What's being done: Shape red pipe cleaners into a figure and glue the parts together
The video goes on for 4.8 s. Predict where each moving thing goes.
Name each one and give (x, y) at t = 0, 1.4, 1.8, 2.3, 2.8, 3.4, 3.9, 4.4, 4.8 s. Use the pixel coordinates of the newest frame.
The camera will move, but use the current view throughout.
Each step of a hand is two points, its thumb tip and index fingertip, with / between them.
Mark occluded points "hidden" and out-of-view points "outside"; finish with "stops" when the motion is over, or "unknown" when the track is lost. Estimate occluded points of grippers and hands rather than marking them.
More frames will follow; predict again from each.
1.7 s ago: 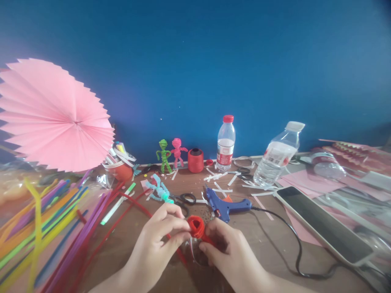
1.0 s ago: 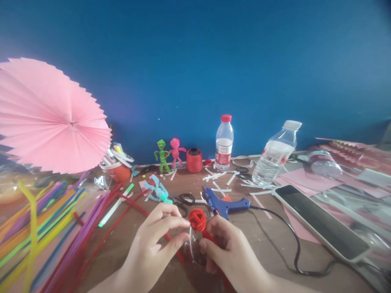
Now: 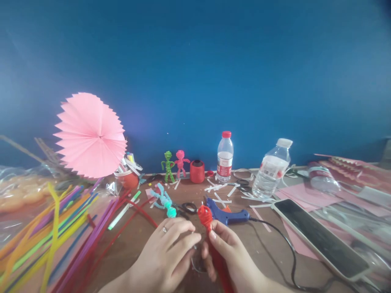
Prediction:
red pipe cleaner figure with coiled head: (208, 226) (216, 235) (221, 236) (219, 235) (214, 238) (212, 234) (210, 232) (197, 251) (196, 254)
left hand: (184, 245)/(200, 239) (166, 224)/(160, 228) (161, 223)/(157, 230) (162, 222)/(153, 233) (166, 230)/(159, 237) (146, 233)/(146, 238) (163, 220)/(159, 228) (183, 248)/(186, 260) (182, 251)/(188, 265)
right hand: (209, 228)/(207, 236) (216, 228)/(212, 235) (221, 237)/(221, 246) (224, 235)/(218, 243) (213, 238)/(216, 233) (206, 239)/(215, 237) (206, 241)/(213, 239) (196, 262)/(204, 269) (191, 271)/(203, 276)

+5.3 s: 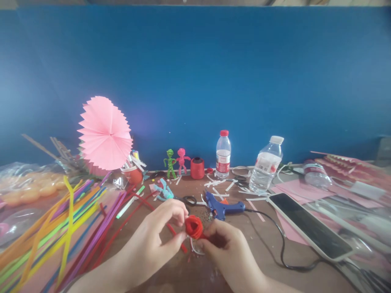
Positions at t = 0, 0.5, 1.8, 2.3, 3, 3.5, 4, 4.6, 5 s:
red pipe cleaner figure with coiled head: (197, 230) (196, 230) (203, 236) (202, 237) (198, 231) (200, 220) (186, 207) (183, 211) (184, 212)
blue hot glue gun: (219, 208) (219, 208) (219, 208) (219, 208) (219, 208) (217, 206) (226, 189) (222, 217) (216, 220)
left hand: (180, 231)/(185, 229) (195, 238)/(198, 228) (192, 244)/(202, 232) (194, 244)/(201, 233) (190, 237)/(197, 226) (185, 219)/(189, 214) (175, 210)/(177, 205) (179, 216)/(182, 210) (180, 217)/(182, 210)
right hand: (199, 242)/(204, 247) (213, 231)/(210, 241) (211, 246)/(203, 238) (211, 247)/(202, 238) (217, 224)/(208, 219) (232, 210)/(220, 202) (227, 197)/(222, 199) (212, 222)/(214, 220) (210, 225)/(200, 216)

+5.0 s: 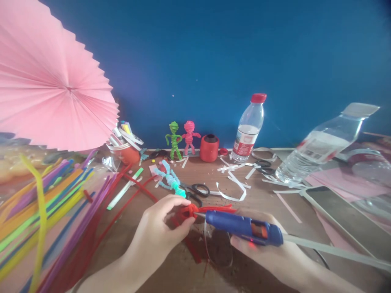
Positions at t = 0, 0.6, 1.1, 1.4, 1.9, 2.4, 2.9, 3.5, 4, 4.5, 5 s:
red pipe cleaner figure with coiled head: (194, 210) (194, 210) (195, 211) (196, 211) (196, 209) (196, 208) (198, 208) (202, 207) (201, 207) (199, 199) (191, 188)
blue hot glue gun: (243, 227) (242, 228) (242, 228) (242, 228) (242, 228) (242, 228) (243, 229) (244, 231) (242, 229) (240, 231) (239, 210)
left hand: (189, 216)/(192, 207) (190, 218)/(192, 208) (189, 218)/(191, 207) (190, 217)/(192, 208) (191, 216)/(192, 206) (192, 215)/(191, 204) (192, 215)/(191, 205) (194, 214)/(191, 205) (194, 213)/(190, 205) (190, 205)/(185, 200) (181, 198)/(174, 189)
right hand: (235, 236)/(220, 221) (233, 236)/(223, 228) (232, 234)/(225, 231) (232, 233)/(228, 233) (232, 233)/(220, 218) (232, 233)/(222, 219) (233, 236)/(224, 225) (234, 237)/(238, 240) (233, 236)/(233, 235) (234, 235)/(236, 232) (272, 214)/(243, 195)

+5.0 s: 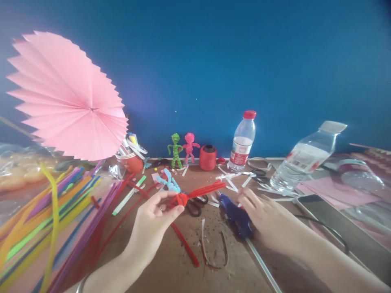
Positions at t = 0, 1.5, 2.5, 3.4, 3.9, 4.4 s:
red pipe cleaner figure with coiled head: (192, 195) (211, 242) (211, 240) (215, 244) (212, 239) (211, 239)
blue hot glue gun: (236, 216) (245, 214) stops
left hand: (182, 203)/(176, 195) (211, 253)/(213, 246) (211, 246)/(212, 233) (204, 242)/(206, 231) (206, 243)/(206, 234) (206, 246)/(208, 229)
right hand: (266, 221)/(240, 202) (222, 243)/(226, 260) (222, 243)/(224, 252) (218, 236)/(218, 254) (224, 247)/(219, 247) (228, 242)/(220, 248)

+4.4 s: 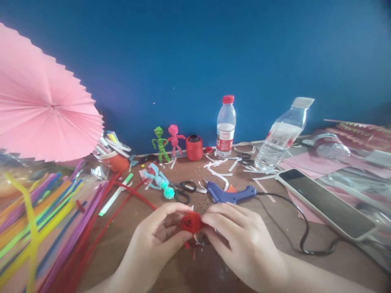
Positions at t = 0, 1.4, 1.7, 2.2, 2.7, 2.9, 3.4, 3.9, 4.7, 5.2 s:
red pipe cleaner figure with coiled head: (194, 222) (200, 227) (200, 227) (201, 229) (201, 227) (200, 221) (194, 225) (193, 227) (196, 224) (201, 227)
left hand: (190, 230)/(191, 214) (194, 232)/(199, 224) (193, 234)/(198, 225) (194, 235)/(201, 228) (192, 234)/(197, 225) (189, 226)/(193, 216) (191, 231)/(197, 219) (188, 232)/(198, 222) (190, 230)/(195, 216) (191, 232)/(198, 222)
right hand: (209, 222)/(203, 228) (204, 230)/(203, 231) (208, 232)/(203, 230) (210, 236)/(205, 232) (212, 234)/(202, 227) (212, 228)/(205, 219) (207, 228)/(213, 241) (206, 229)/(212, 241) (210, 224)/(201, 229) (212, 235)/(201, 229)

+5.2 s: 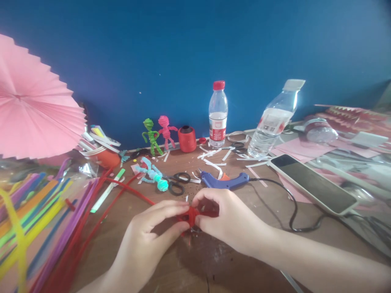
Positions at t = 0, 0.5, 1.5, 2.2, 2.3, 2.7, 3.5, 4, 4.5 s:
red pipe cleaner figure with coiled head: (194, 216) (194, 216) (193, 215) (192, 214) (192, 214) (192, 211) (189, 203) (186, 220) (186, 224)
left hand: (184, 221)/(190, 211) (185, 222)/(192, 213) (184, 222)/(191, 214) (183, 219)/(190, 212) (183, 220)/(190, 213) (181, 211)/(183, 205) (170, 201)/(179, 195) (176, 213)/(175, 206) (166, 222)/(177, 233)
right hand: (204, 222)/(193, 217) (203, 222)/(193, 217) (201, 223)/(193, 219) (203, 219)/(194, 218) (203, 220)/(194, 219) (203, 216)/(196, 210) (196, 209)/(199, 223) (181, 218)/(184, 236) (181, 224)/(184, 240)

